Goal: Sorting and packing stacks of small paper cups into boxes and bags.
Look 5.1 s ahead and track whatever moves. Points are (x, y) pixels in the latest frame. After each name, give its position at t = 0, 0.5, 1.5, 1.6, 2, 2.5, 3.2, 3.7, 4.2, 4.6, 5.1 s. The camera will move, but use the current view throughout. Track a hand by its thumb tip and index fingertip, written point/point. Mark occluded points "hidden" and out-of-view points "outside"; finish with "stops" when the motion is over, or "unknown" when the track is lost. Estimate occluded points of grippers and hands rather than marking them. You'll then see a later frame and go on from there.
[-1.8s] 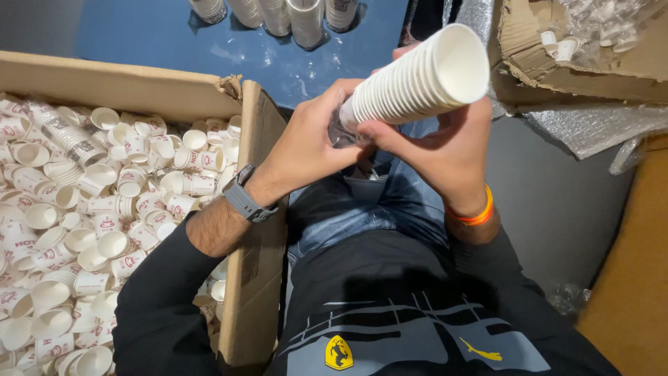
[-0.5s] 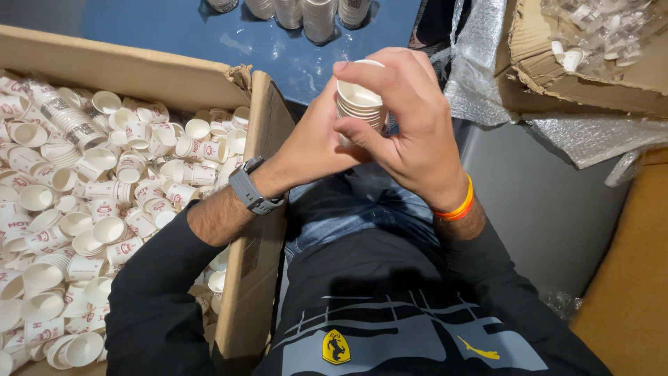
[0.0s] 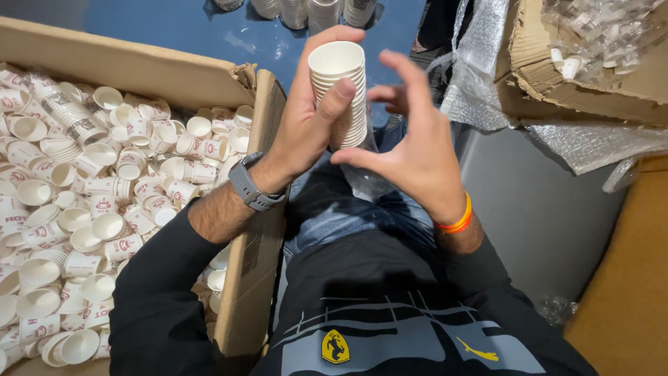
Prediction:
tall stack of white paper cups: (341, 102) (351, 101) (382, 113) (383, 131) (369, 131) (386, 142) (347, 178) (372, 157) (359, 191) (405, 97) (411, 7)
clear plastic sleeve: (363, 175) (361, 170) (372, 175) (381, 169) (368, 147) (385, 148) (345, 186) (359, 184) (356, 199) (405, 101) (411, 7)
left hand: (352, 93)/(347, 38) (324, 84)/(343, 51) (391, 150)/(385, 93) (397, 166)/(391, 112) (382, 158)/(377, 116) (391, 169)/(395, 97) (371, 171)/(386, 145) (382, 178)/(395, 114) (370, 156)/(391, 111) (338, 96)/(356, 78) (313, 169)/(312, 150)
right hand: (334, 158)/(383, 59) (337, 151)/(346, 96) (376, 159)/(398, 99) (366, 166)/(384, 124) (356, 169)/(362, 138) (390, 117)/(392, 111) (393, 164)/(372, 144) (366, 143)/(381, 124) (373, 180)/(358, 137) (402, 117)/(419, 70) (387, 43)/(417, 20)

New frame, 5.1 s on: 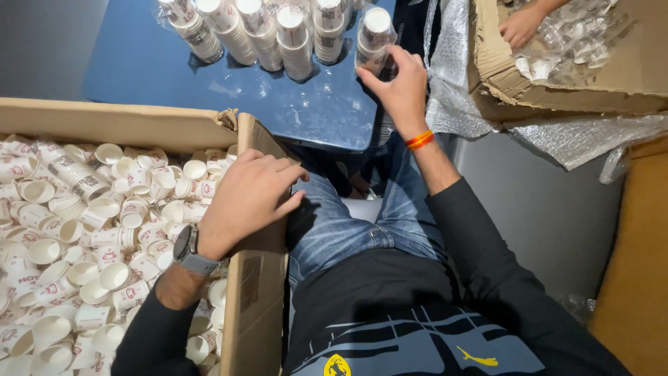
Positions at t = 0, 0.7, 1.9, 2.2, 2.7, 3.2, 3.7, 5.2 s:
tall stack of white paper cups: (374, 44) (357, 29) (357, 23) stops
clear plastic sleeve: (374, 44) (357, 29) (357, 23) stops
short stack of paper cups: hidden hidden hidden hidden (110, 162) (81, 167) (120, 173) (272, 209)
left hand: (300, 198)/(297, 180) (303, 188)/(302, 176) (173, 172)/(129, 160) (170, 169)/(154, 166) (152, 186)/(132, 166) (110, 177)/(71, 156) (144, 184)/(111, 175) (279, 218)/(274, 209)
right hand: (360, 73)/(385, 51) (347, 49)/(369, 43) (362, 236)/(361, 216) (352, 247)/(350, 230) (354, 249)/(352, 232) (356, 253)/(353, 238) (351, 258)/(347, 243) (292, 228)/(282, 184)

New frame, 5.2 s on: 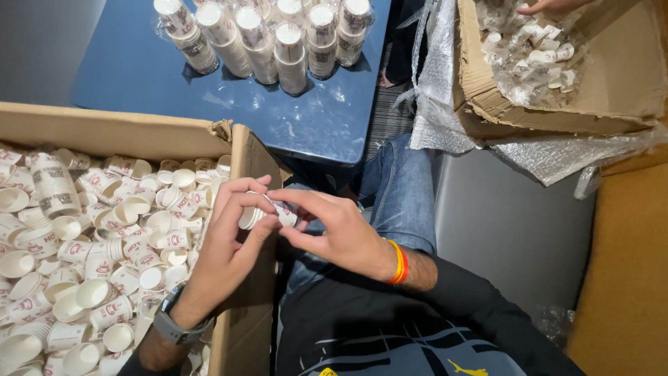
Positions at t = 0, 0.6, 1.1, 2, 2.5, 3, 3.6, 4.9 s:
short stack of paper cups: (266, 213) (266, 205) (292, 209) (300, 214) (293, 209) (294, 212) (317, 122) (322, 123)
small white paper cup: (286, 214) (336, 123) (321, 130) stops
small white paper cup: hidden hidden hidden hidden (323, 180) (322, 118) hidden hidden
left hand: (274, 222)/(268, 213) (274, 216)/(273, 203) (292, 227)/(279, 188) (300, 236)/(292, 199) (295, 227)/(284, 196) (297, 230)/(288, 199) (237, 212)/(214, 180) (105, 198)/(73, 189)
right hand: (286, 233)/(277, 189) (336, 143)/(338, 110) (322, 150)/(345, 104) (314, 140)/(329, 102) (322, 197)/(307, 154) (314, 143)/(332, 115) (312, 154)/(314, 131) (350, 177)/(358, 154)

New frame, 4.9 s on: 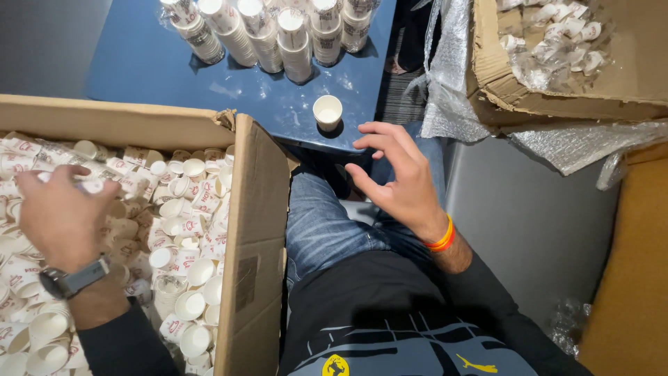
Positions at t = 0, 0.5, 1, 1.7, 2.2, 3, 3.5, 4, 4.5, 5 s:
short stack of paper cups: (83, 186) (263, 223) (296, 224) (294, 225) (290, 219) (282, 216) (291, 208) (317, 104) (312, 122) (312, 122)
small white paper cup: hidden hidden hidden (346, 76) (308, 113) (308, 113) hidden hidden hidden hidden
small white paper cup: hidden hidden hidden hidden hidden (308, 132) (306, 112) hidden hidden hidden
left hand: (111, 189)/(79, 180) (261, 225)/(273, 208) (303, 245)/(309, 199) (305, 243)/(302, 205) (301, 234)/(297, 208) (293, 228)/(287, 180) (293, 225)/(282, 171) (231, 213)/(228, 186) (179, 212)/(151, 173) (150, 186)/(141, 179)
right hand: (351, 167)/(360, 143) (277, 259)/(260, 246) (311, 246)/(303, 232) (349, 96)/(353, 76) (316, 143)/(312, 107) (334, 134)/(334, 111) (313, 158)/(301, 133) (332, 122)/(323, 107) (323, 151)/(313, 134) (346, 185)/(335, 174)

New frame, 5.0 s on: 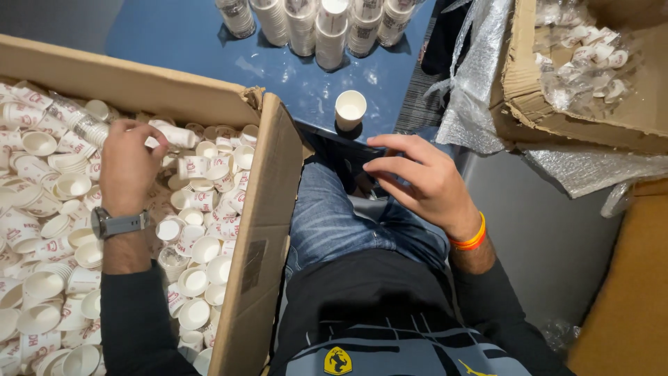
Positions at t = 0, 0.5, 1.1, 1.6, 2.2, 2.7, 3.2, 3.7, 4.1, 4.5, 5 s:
small white paper cup: hidden hidden (288, 210) (372, 88) (358, 110) hidden hidden hidden hidden hidden hidden
small white paper cup: hidden (194, 168) (273, 175) (269, 159) (338, 94) (371, 102) (367, 95) stops
short stack of paper cups: hidden hidden hidden hidden hidden hidden hidden (206, 185) (160, 143) (298, 191) (316, 165)
left hand: (171, 152)/(163, 143) (194, 166)/(195, 157) (278, 206)/(284, 189) (267, 179)/(272, 158) (338, 116)/(333, 63) (370, 134)/(374, 81) (218, 198)/(194, 196) (202, 199)/(205, 187) (176, 157)/(157, 148) (307, 211)/(282, 158) (313, 189)/(312, 151)
right hand: (379, 179)/(372, 166) (376, 191)/(370, 178) (314, 227)/(293, 206) (367, 118)/(395, 67) (352, 130)/(378, 80) (354, 130)/(376, 86) (352, 121)/(377, 84) (346, 125)/(370, 88) (349, 126)/(378, 85) (314, 247)/(324, 177) (397, 127)/(409, 82)

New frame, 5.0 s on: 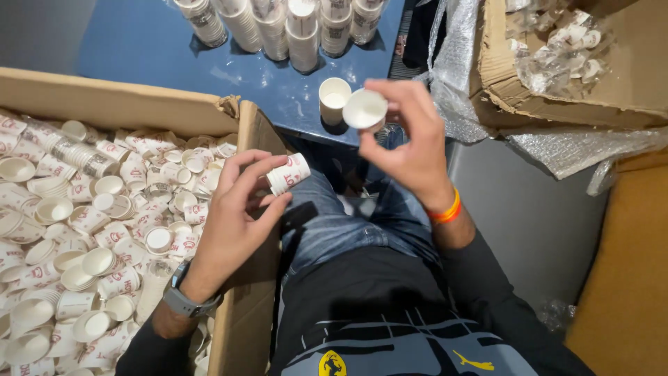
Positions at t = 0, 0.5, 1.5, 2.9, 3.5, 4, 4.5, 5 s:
short stack of paper cups: (288, 173) (300, 183) (298, 180) (300, 176) (326, 98) stops
small white paper cup: (365, 111) (327, 92) hidden hidden hidden hidden hidden hidden
short stack of paper cups: hidden hidden hidden hidden hidden hidden (149, 172) (180, 166)
left hand: (288, 198)/(283, 160) (295, 204)/(281, 167) (291, 204)/(274, 170) (296, 210)/(271, 162) (191, 210)/(180, 194) (177, 207)/(156, 180) (164, 183)/(147, 163) (187, 179)/(173, 161)
right hand: (364, 129)/(368, 84) (323, 121)/(338, 72) (328, 115)/(339, 73) (303, 204)/(280, 165) (334, 126)/(345, 80) (370, 156)/(384, 120) (359, 165)/(365, 139) (344, 173)/(346, 152)

